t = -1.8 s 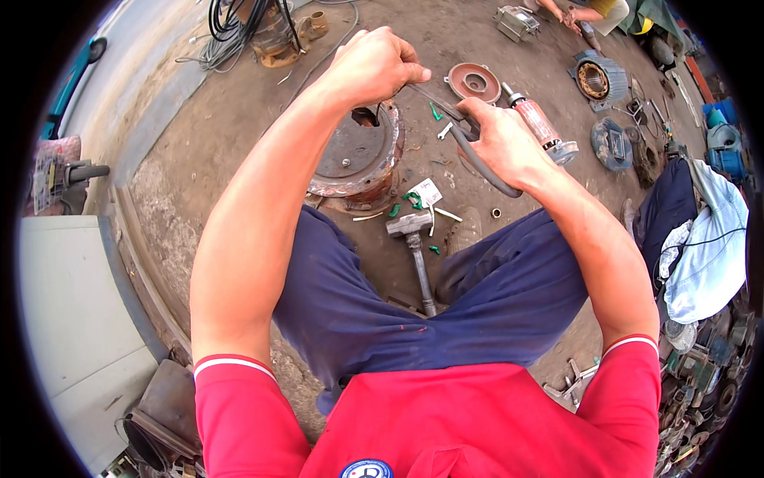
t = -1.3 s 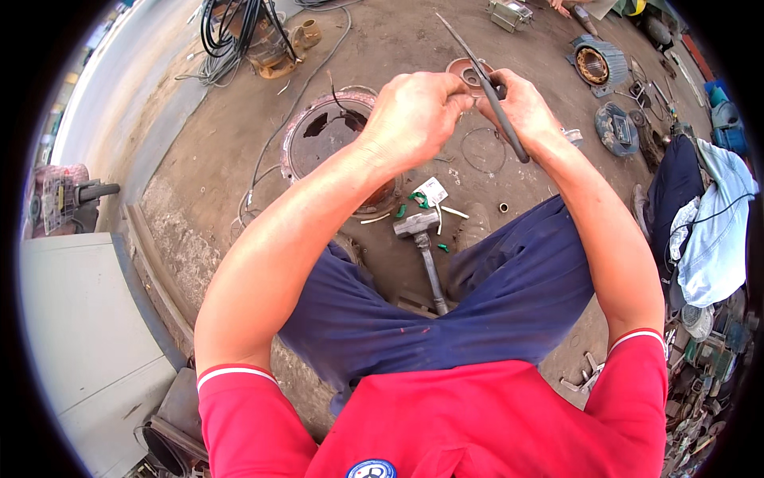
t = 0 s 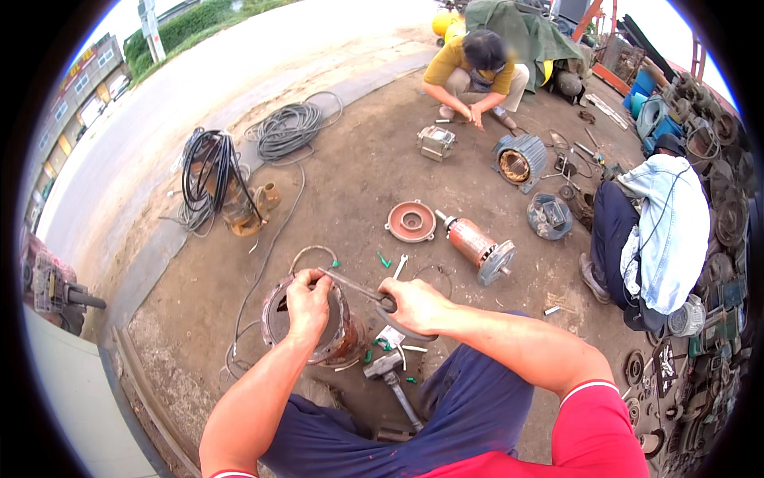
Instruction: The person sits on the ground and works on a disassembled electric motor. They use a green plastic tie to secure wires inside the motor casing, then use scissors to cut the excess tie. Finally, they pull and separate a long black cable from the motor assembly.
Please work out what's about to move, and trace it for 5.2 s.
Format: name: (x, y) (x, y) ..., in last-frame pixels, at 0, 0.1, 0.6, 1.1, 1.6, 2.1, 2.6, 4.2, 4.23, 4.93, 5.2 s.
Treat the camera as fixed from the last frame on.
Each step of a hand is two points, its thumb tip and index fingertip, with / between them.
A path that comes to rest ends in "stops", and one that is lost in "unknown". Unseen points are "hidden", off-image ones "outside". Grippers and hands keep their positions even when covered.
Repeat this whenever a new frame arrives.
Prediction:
large metal scissors: (381, 301) (369, 303) (377, 295) (388, 276) (380, 294) (389, 298) (392, 299) (405, 289) (406, 289) (390, 296) (390, 294)
thin black motor lead wires: (313, 282) (302, 283) (314, 280) (318, 286) (317, 280) (318, 281) (325, 282) (326, 267) (326, 267) (323, 272) (326, 276)
left hand: (326, 278)/(326, 278) (323, 277)/(322, 279) (341, 278)/(326, 295) (330, 287)/(331, 284) (331, 273)/(334, 277) (331, 279)/(332, 291) (344, 277)/(338, 282) (331, 271)/(331, 272) (331, 271)/(331, 271) (336, 276)/(335, 275) (351, 278)/(341, 279)
right hand: (385, 310)/(383, 294) (378, 311)/(373, 295) (379, 305)/(378, 290) (392, 297)/(389, 287) (394, 313)/(384, 292) (396, 315)/(385, 294) (401, 320)/(389, 293) (419, 300)/(409, 285) (420, 301)/(410, 287) (399, 305)/(389, 287) (401, 307)/(392, 295)

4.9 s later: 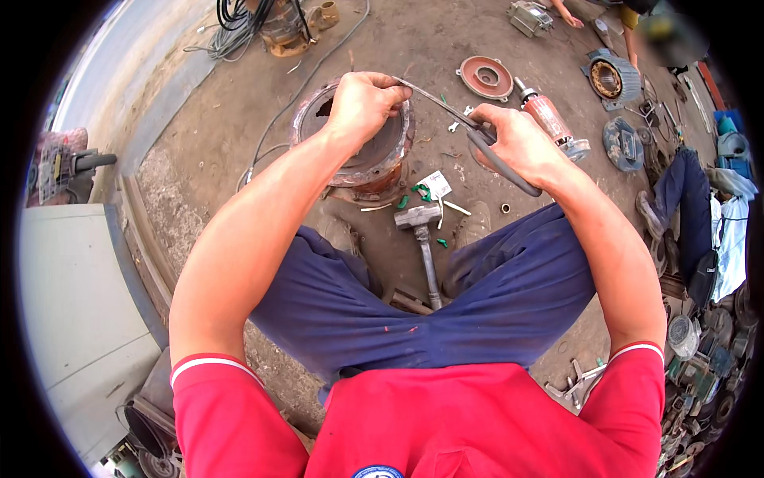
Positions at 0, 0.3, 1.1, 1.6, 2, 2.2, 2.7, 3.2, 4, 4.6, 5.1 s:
large metal scissors: (474, 131) (475, 129) (514, 93) (476, 88) (487, 73) (493, 69) (606, 129) hidden hidden (520, 208) (520, 208)
thin black motor lead wires: (394, 84) (398, 87) (378, 93) (361, 97) (360, 86) stops
left hand: (410, 91)/(407, 92) (434, 93)/(414, 97) (386, 96)/(392, 92) (350, 85)/(346, 82) (356, 61)/(339, 73) (376, 59)/(362, 56) (355, 51)/(345, 28) (366, 63)/(354, 41) (354, 64)/(341, 50) (325, 55)/(312, 44) (325, 47)/(312, 39)
right hand: (484, 145)/(475, 122) (485, 148)/(474, 132) (499, 106)/(497, 101) (478, 108)/(477, 100) (495, 93)/(491, 87) (495, 87)/(497, 74) (584, 134)/(601, 124) (574, 183)/(582, 174) unknown

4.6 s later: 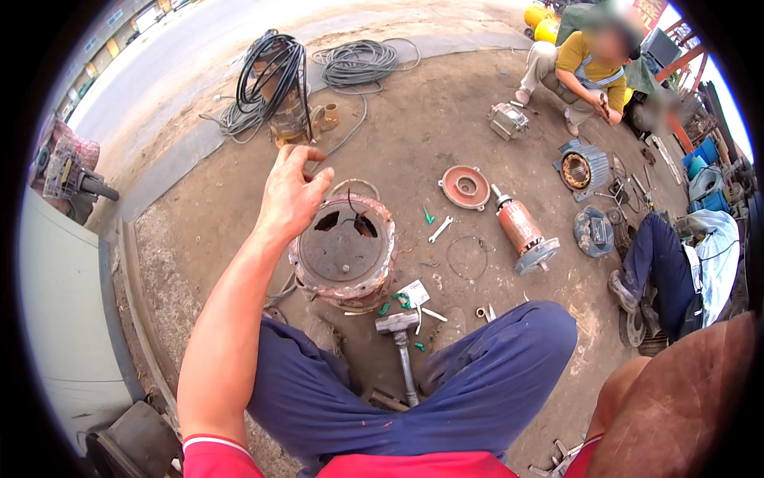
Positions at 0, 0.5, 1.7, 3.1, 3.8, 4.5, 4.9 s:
left hand: (329, 174)/(319, 159) (330, 165)/(320, 153) (329, 270)/(321, 266) (341, 281)/(328, 274) (316, 259)/(312, 252) (327, 265)/(326, 242) (318, 251)/(318, 223)
right hand: (513, 250)/(514, 207) (567, 279)/(593, 225) (511, 285)/(514, 249) (508, 289)/(513, 247) (520, 283)/(523, 243) (458, 304)/(466, 285) (360, 294)/(370, 280)

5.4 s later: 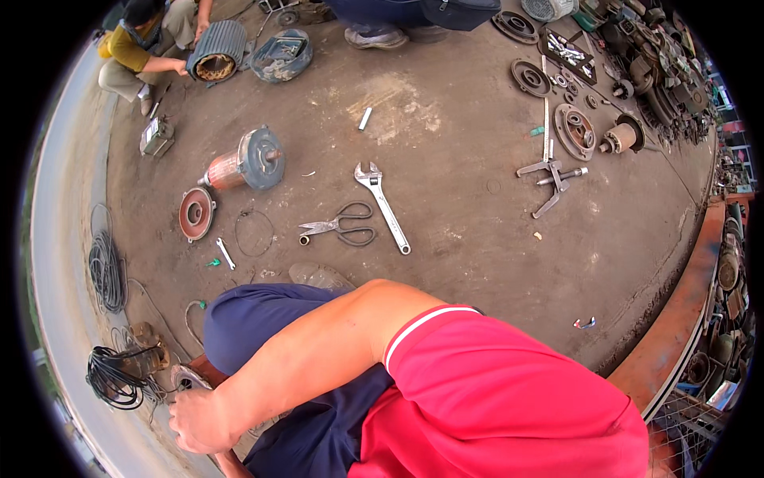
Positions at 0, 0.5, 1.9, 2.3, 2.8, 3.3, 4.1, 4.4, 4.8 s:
left hand: (208, 403)/(194, 397) (223, 411)/(216, 412) (229, 406)/(214, 407) (220, 401)/(207, 400) (222, 400)/(206, 401) (211, 400)/(211, 407) (217, 405)/(217, 412) (221, 405)/(220, 410) (215, 404)/(214, 409)
right hand: (199, 438)/(197, 429) (217, 427)/(206, 421) (229, 414)/(222, 405) (226, 409)/(219, 400) (231, 408)/(224, 400) (232, 407)/(230, 400) (246, 401)/(232, 396) stops

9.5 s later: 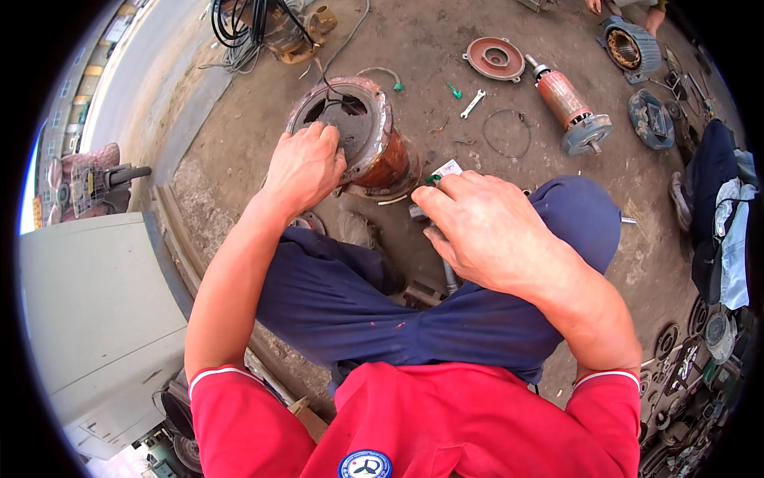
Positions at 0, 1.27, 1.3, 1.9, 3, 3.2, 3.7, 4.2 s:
long black power cable: (340, 50) (340, 50) (340, 50) (288, 177) (177, 114) (173, 132) (211, 141) (221, 173)
left hand: (343, 146)/(327, 146) (413, 272)/(416, 235) (386, 264)/(390, 224) (286, 181)/(279, 183) (156, 93)/(166, 103) (175, 113)/(186, 118) (221, 120)/(229, 122) (221, 169)/(227, 161)
right hand: (439, 221)/(440, 206) (524, 158)/(508, 120) (523, 159)/(507, 120) (466, 142)/(451, 123) (494, 122)/(491, 95) (614, 102)/(608, 90) (543, 262)/(556, 247) (552, 237)/(560, 233)

